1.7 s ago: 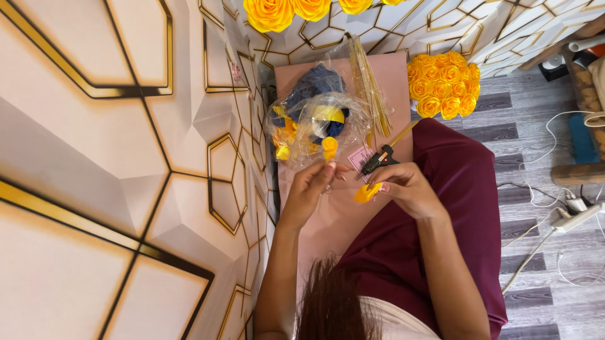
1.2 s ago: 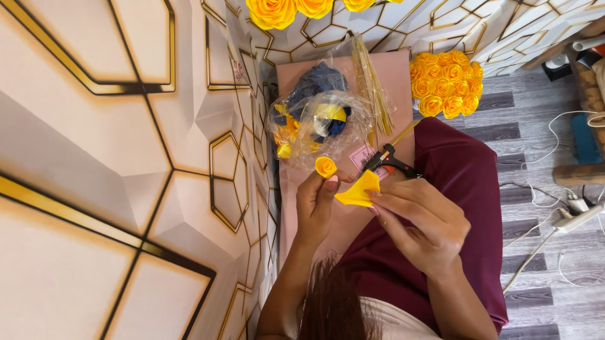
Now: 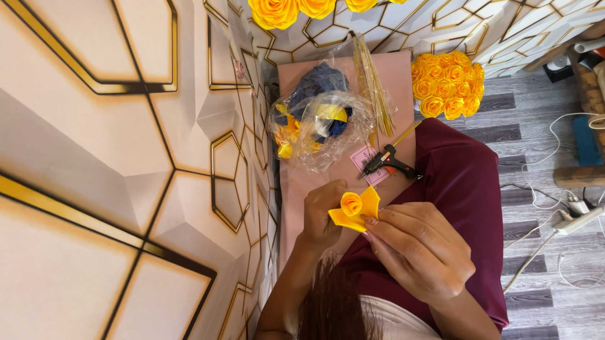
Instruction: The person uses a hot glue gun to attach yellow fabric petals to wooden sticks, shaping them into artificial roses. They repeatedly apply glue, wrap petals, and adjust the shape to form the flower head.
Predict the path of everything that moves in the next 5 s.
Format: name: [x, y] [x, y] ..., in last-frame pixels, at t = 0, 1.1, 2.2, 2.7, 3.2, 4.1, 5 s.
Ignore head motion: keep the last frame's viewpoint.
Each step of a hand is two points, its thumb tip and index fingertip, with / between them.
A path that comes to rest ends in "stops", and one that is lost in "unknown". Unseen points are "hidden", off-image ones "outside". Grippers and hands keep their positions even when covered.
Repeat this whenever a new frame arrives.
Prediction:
yellow fabric rosebud on a wooden stick: [351, 203] [357, 221] [372, 222] [375, 220] [376, 218] [383, 229] [406, 247]
yellow fabric petal: [357, 213] [364, 225] [368, 221] [367, 219] [365, 221] [370, 235] [393, 251]
left hand: [356, 217]/[355, 205] [363, 225]/[361, 209] [356, 218]/[355, 203] [358, 217]/[359, 199] [353, 215]/[369, 197] [360, 222]/[373, 227] [380, 236]/[383, 232]
right hand: [363, 230]/[371, 223] [365, 238]/[374, 234] [390, 218]/[414, 214] [391, 215]/[414, 209] [388, 216]/[398, 193] [398, 237]/[395, 205] [432, 251]/[422, 226]

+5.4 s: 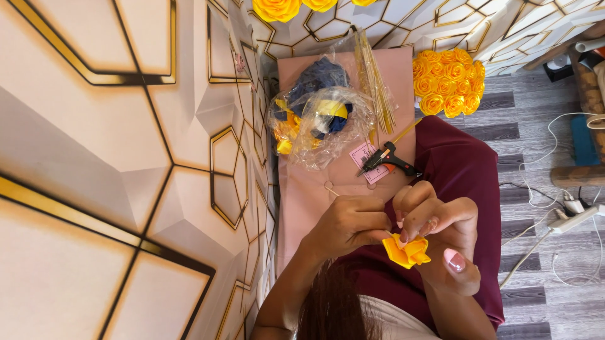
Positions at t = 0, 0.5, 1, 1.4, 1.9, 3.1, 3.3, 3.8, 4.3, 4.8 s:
yellow fabric rosebud on a wooden stick: [414, 249] [417, 252] [408, 236] [389, 213] [378, 203] [369, 199] stops
yellow fabric petal: [400, 253] [406, 255] [398, 239] [381, 217] hidden hidden hidden hidden hidden hidden
left hand: [387, 239]/[386, 232] [396, 240]/[401, 231] [390, 230]/[395, 226] [378, 209]/[384, 205] [366, 202]/[370, 200] [355, 203]/[360, 192] [356, 201]/[360, 194] stops
right hand: [447, 256]/[435, 232] [447, 259]/[432, 238] [457, 241]/[446, 216] [368, 236]/[389, 201] [362, 205]/[381, 197] [347, 197]/[357, 192] [349, 195]/[358, 193] [358, 193]/[368, 189] [357, 194]/[368, 184] [362, 192]/[364, 189]

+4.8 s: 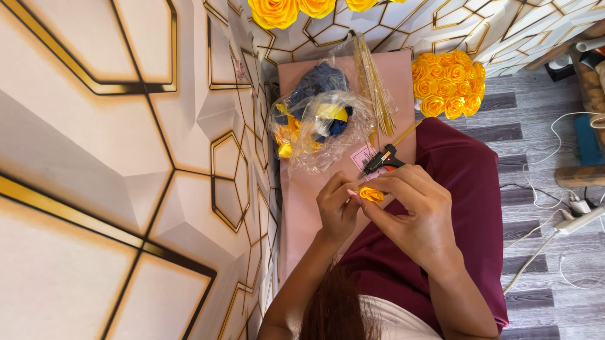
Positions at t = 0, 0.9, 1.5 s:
yellow fabric rosebud on a wooden stick: [371, 195] [361, 182] [347, 176]
left hand: [359, 198]/[363, 196] [350, 189]/[359, 185] [345, 188]/[348, 179]
right hand: [361, 192]/[362, 188] [343, 186]/[350, 175] [352, 187]/[352, 160]

